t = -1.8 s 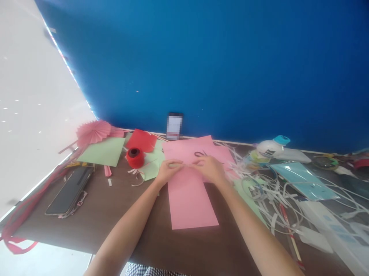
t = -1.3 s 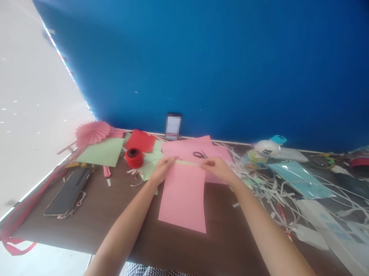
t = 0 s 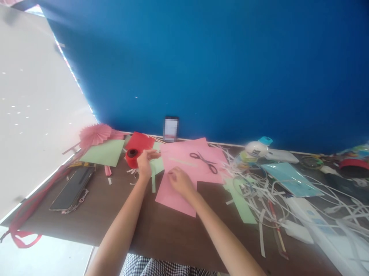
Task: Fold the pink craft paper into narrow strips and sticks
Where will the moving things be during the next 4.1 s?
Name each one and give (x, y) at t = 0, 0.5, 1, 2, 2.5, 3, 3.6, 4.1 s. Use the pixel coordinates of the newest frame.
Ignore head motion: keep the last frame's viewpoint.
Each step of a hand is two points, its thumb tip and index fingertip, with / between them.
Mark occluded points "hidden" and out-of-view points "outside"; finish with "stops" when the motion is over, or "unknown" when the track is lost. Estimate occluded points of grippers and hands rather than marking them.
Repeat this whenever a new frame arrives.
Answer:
light green paper strip: (153, 179) (154, 169) (185, 172) (190, 172) stops
left hand: (144, 150)/(156, 151) (149, 156)/(157, 157) (174, 171)/(177, 166) (184, 175)/(181, 171) (181, 178)/(183, 171) (182, 178)/(183, 174) stops
right hand: (170, 174)/(167, 175) (163, 177)/(160, 178) (197, 174)/(196, 174) (187, 178)/(184, 174) (187, 178)/(184, 176) (188, 178)/(185, 177) stops

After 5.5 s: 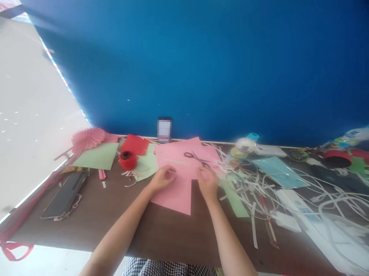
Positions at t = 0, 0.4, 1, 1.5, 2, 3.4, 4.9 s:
pink paper sheet: (175, 190) (176, 186) (172, 180) (178, 189) (178, 196) stops
light green paper strip: (177, 162) (177, 162) (147, 173) (160, 207) (164, 216) (173, 222) (178, 222)
light green paper strip: (203, 169) (215, 172) (214, 172) (199, 174) (195, 170) (173, 164) (173, 164)
left hand: (176, 177)/(176, 173) (195, 209)/(199, 198) (189, 159)/(184, 160) (172, 156)/(172, 165) (179, 171)/(178, 166) (171, 165)/(175, 162) (171, 162)/(176, 164)
right hand: (198, 170)/(197, 170) (219, 167)/(220, 170) (218, 167)/(220, 172) (197, 171)/(199, 173) (196, 171)/(197, 174) (173, 163)/(176, 168) (174, 163)/(180, 168)

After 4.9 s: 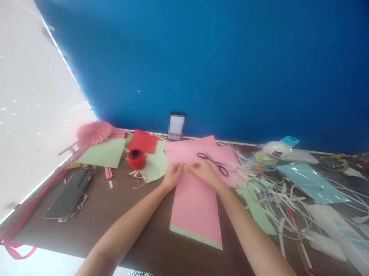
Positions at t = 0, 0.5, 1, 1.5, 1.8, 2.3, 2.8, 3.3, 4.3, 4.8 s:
light green paper strip: (186, 166) (189, 166) (190, 166) (190, 166) (191, 168) (195, 168) stops
right hand: (188, 165)/(194, 172) (194, 168)/(198, 172) (197, 167)/(199, 164) (198, 166)/(198, 170) (193, 167)/(196, 171) (202, 169)/(203, 167) (211, 169)/(212, 170) stops

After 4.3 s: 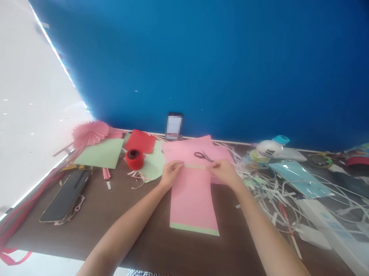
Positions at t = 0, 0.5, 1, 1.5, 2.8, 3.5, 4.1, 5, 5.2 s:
pink paper sheet: (193, 198) (192, 198) (193, 196) (192, 204) (193, 199) (189, 186) (190, 165) stops
light green paper strip: (194, 229) (194, 229) (197, 228) (189, 236) (192, 232) (195, 214) hidden hidden hidden
light green paper strip: (194, 166) (195, 166) (194, 166) (195, 170) (196, 167) (184, 157) (206, 155) (208, 163) (209, 163)
left hand: (183, 164)/(185, 163) (183, 164)/(184, 163) (184, 164)/(185, 163) (186, 166)/(187, 165) (180, 162)/(185, 161) (168, 155)/(173, 153) (192, 185)/(195, 176) (174, 178)/(172, 178) (174, 182)/(174, 176)
right hand: (208, 168)/(209, 172) (208, 168)/(209, 172) (204, 165)/(204, 157) (205, 172)/(207, 175) (212, 168)/(208, 173) (206, 172)/(203, 165) (202, 177)/(202, 164) (202, 183)/(199, 179) (204, 183)/(201, 179)

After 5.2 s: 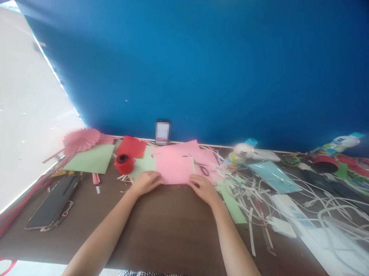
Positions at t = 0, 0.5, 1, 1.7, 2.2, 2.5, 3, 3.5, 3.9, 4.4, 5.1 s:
pink paper sheet: (174, 169) (177, 165) (179, 165) (178, 171) (179, 171) (179, 171) (178, 171) (177, 181) (180, 187) (178, 192) (177, 188)
left hand: (161, 184)/(162, 178) (157, 173)/(158, 170) (155, 166)/(156, 168) (156, 167)/(156, 167) (155, 166)/(155, 168) (155, 166)/(155, 167) (156, 167)/(156, 169) (160, 170)/(161, 172) (161, 169)/(161, 168) (164, 172)/(160, 173) (164, 172)/(164, 169)
right hand: (189, 183)/(187, 180) (198, 177)/(197, 175) unknown

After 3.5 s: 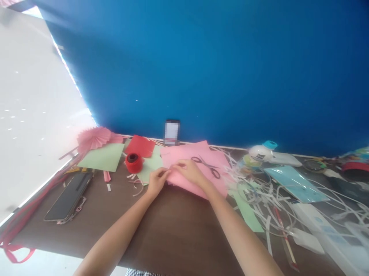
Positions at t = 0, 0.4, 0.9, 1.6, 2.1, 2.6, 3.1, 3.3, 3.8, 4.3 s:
pink paper sheet: (187, 182) (190, 189) (188, 195) (187, 190) (183, 187) (181, 184) (181, 178) stops
left hand: (170, 171)/(170, 172) (170, 170)/(170, 169) (173, 173)/(170, 174) (173, 173)/(173, 170) (176, 176)/(177, 173) (176, 178)/(177, 174) (176, 177)/(177, 174) (177, 179)/(178, 172) (178, 181)/(180, 176) (179, 183)/(180, 175)
right hand: (175, 165)/(171, 167) (179, 163)/(177, 165) (183, 162)/(182, 163) (186, 176)/(187, 178) (186, 176)/(186, 177) (187, 176)/(187, 181) (186, 177)/(187, 182) (187, 176)/(186, 181) (185, 178)/(184, 179) (190, 174)/(188, 174)

